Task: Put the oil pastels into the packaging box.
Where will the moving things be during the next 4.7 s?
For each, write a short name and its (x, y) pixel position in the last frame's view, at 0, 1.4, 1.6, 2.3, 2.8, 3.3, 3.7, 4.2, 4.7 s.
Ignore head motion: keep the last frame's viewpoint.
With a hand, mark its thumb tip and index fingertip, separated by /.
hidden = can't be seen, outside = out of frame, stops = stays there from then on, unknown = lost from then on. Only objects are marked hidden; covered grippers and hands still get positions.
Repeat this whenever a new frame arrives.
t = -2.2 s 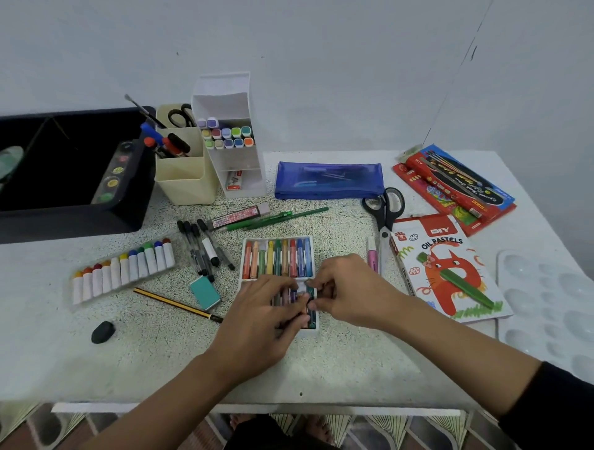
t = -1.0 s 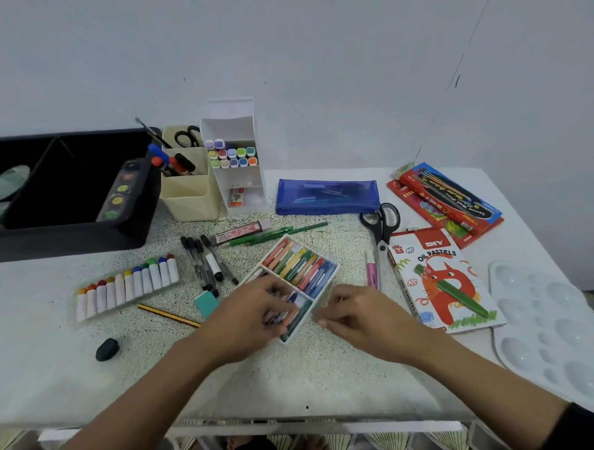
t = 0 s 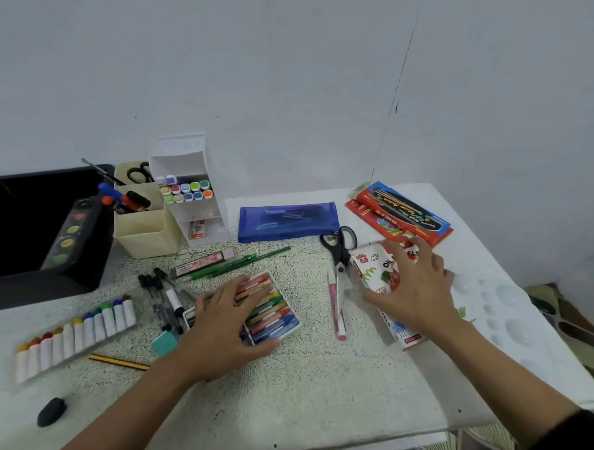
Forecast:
white tray of oil pastels: (251, 314) (223, 342) (233, 341) (233, 338) (232, 337) (235, 336) (232, 335) (231, 335) (238, 336)
oil pastels packaging box: (407, 292) (317, 357) (343, 339) (323, 347) (324, 346) (325, 345) (325, 344) (346, 335) (341, 334)
left hand: (277, 338)/(271, 281) (264, 320)/(279, 299) (272, 319)/(286, 305) (253, 378)/(268, 294) (249, 380)/(271, 303) (255, 378)/(274, 305) (271, 345)/(277, 316) (290, 347)/(294, 318) (273, 374)/(278, 290)
right hand: (357, 291)/(384, 242) (308, 401)/(281, 314) (331, 371)/(306, 293) (309, 385)/(270, 292) (308, 344)/(280, 289) (292, 341)/(301, 315) (284, 378)/(285, 302) (319, 383)/(296, 316) (311, 383)/(286, 316)

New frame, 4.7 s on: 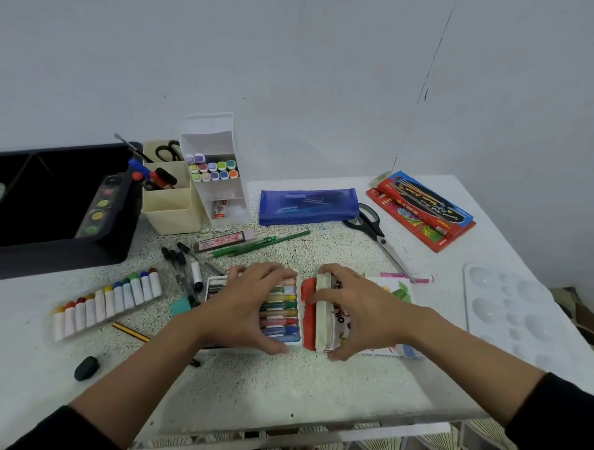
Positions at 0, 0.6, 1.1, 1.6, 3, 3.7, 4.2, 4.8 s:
white tray of oil pastels: (260, 312) (269, 317) (273, 314) (273, 313) (266, 314) (267, 311) (274, 309) hidden
oil pastels packaging box: (360, 315) (359, 315) (358, 313) (354, 313) (338, 313) (331, 311) (324, 310) (320, 310)
left hand: (292, 349)/(299, 271) (297, 358)/(304, 276) (298, 351)/(305, 272) (301, 354)/(296, 252) (283, 351)/(282, 266) (251, 315)/(253, 272) (277, 317)/(273, 275) (282, 323)/(271, 279)
right hand: (328, 360)/(305, 297) (324, 360)/(305, 281) (321, 358)/(300, 280) (315, 360)/(297, 273) (297, 360)/(288, 273) (289, 357)/(284, 271) (281, 357)/(278, 268) (276, 351)/(275, 265)

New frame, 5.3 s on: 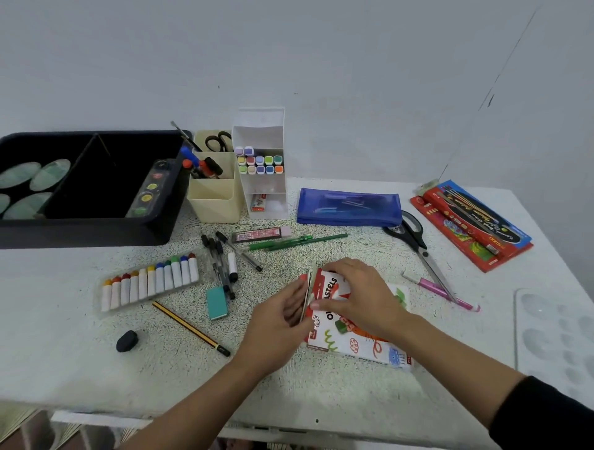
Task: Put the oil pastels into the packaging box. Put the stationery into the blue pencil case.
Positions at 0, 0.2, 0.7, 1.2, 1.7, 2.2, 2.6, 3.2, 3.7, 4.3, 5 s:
oil pastels packaging box: (357, 320) (358, 320) (355, 321) (353, 324) (329, 269) (316, 250) (315, 255) (315, 253) (310, 250) (321, 279) (351, 317)
pink marker: (444, 293) (444, 293) (444, 293) (444, 293) (444, 293) (444, 293) (444, 293) (444, 293) (444, 293) (444, 293) (421, 279)
left hand: (312, 320)/(303, 277) (320, 311)/(311, 292) (301, 293)/(302, 296) (294, 286)/(297, 287) (292, 216)/(295, 220) (298, 219)/(301, 208) (295, 224)/(299, 217) (291, 226)/(295, 222) (288, 222)/(293, 208) (297, 222)/(300, 227) (340, 271)/(334, 248)
right hand: (308, 303)/(320, 268) (316, 300)/(327, 271) (325, 271)/(320, 260) (321, 271)/(327, 262) (345, 213)/(348, 205) (335, 227)/(327, 209) (332, 229)/(328, 230) (330, 228)/(331, 219) (342, 214)/(349, 202) (347, 221)/(344, 227) (418, 279)/(410, 263)

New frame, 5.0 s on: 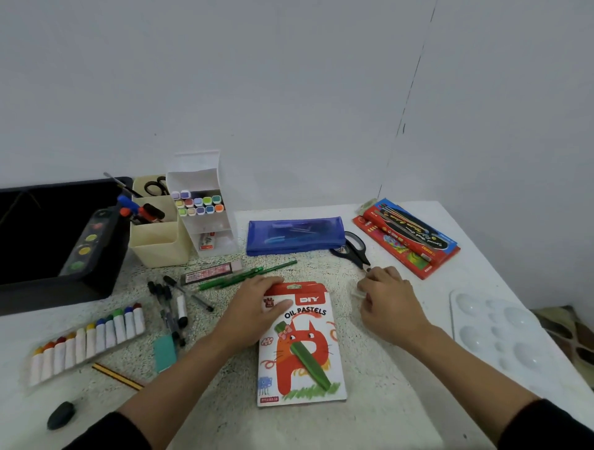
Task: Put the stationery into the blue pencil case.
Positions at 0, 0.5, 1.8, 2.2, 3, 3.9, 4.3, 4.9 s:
oil pastels packaging box: (301, 344) (301, 344) (290, 332) stops
pink marker: (364, 295) (326, 269) (137, 188) (134, 193) (118, 189) (110, 174) (95, 181) (103, 173)
left hand: (291, 299)/(284, 277) (287, 297)/(284, 285) (181, 168)/(191, 159) (178, 167)/(198, 172) stops
right hand: (364, 295)/(356, 281) (327, 275)/(323, 262) (207, 202)/(201, 199) (200, 204)/(198, 206) (187, 204)/(188, 196) (194, 195)/(195, 186) (188, 198)/(191, 190) (197, 190)/(198, 183)

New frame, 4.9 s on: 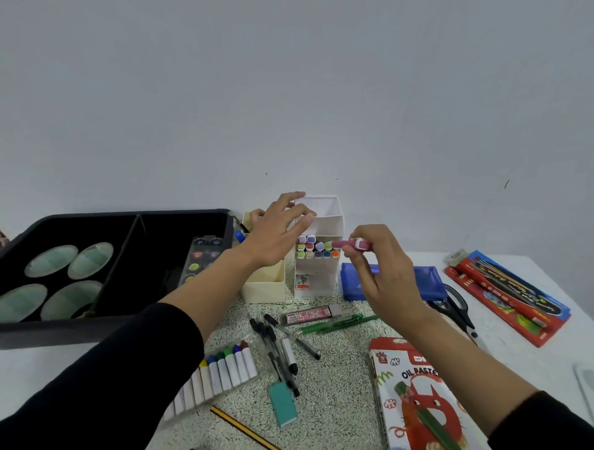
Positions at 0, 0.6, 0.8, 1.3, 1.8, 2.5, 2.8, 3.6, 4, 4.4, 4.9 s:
pink marker: (351, 244) (351, 247) (353, 252) (343, 256) (329, 250) (364, 244) (345, 242) (320, 239) (319, 242) (317, 244) (319, 238)
left hand: (310, 214)/(316, 220) (323, 253)/(318, 248) (318, 245)/(319, 244) (317, 239)/(321, 230) (317, 240)/(320, 230) (318, 254)/(323, 241) (316, 249)/(318, 214) (311, 238)/(314, 202) (311, 240)/(315, 209) (312, 240)/(315, 211) (300, 259)/(304, 238)
right hand: (350, 243)/(353, 237) (353, 246)/(355, 241) (353, 253)/(356, 247) (347, 260)/(346, 246) (347, 265)/(330, 250) (368, 244)/(372, 239) (347, 244)/(346, 239) (316, 241)/(318, 240) (322, 240)/(320, 240) (319, 241)/(322, 245) (334, 304)/(326, 295)

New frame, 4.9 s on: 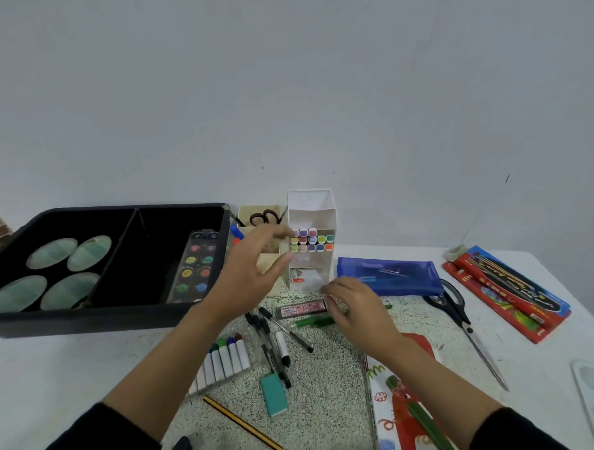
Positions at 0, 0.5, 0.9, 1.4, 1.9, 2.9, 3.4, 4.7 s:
pink pencil lead case: (304, 308) (305, 312) (402, 276) (431, 277) (396, 272) (399, 280) (400, 286) (400, 286)
blue pencil case: (389, 276) (389, 276) (389, 276) (426, 272) (428, 273) (418, 281) (410, 284) (407, 288)
green pen: (314, 321) (314, 321) (314, 321) (314, 321) (314, 321) (314, 321) (384, 318) (408, 292)
left hand: (291, 253)/(296, 232) (291, 303)/(297, 300) (366, 302)/(370, 292) (374, 280)/(377, 276) (365, 286)/(386, 264) (364, 289)/(370, 285) (342, 317)/(342, 314) (345, 286)/(343, 278)
right hand: (327, 299)/(319, 289) (322, 314)/(313, 305) (416, 287)/(411, 279) (437, 285)/(431, 277) (405, 284)/(396, 276) (408, 284)/(402, 264) (418, 289)/(406, 266) (413, 300)/(401, 274)

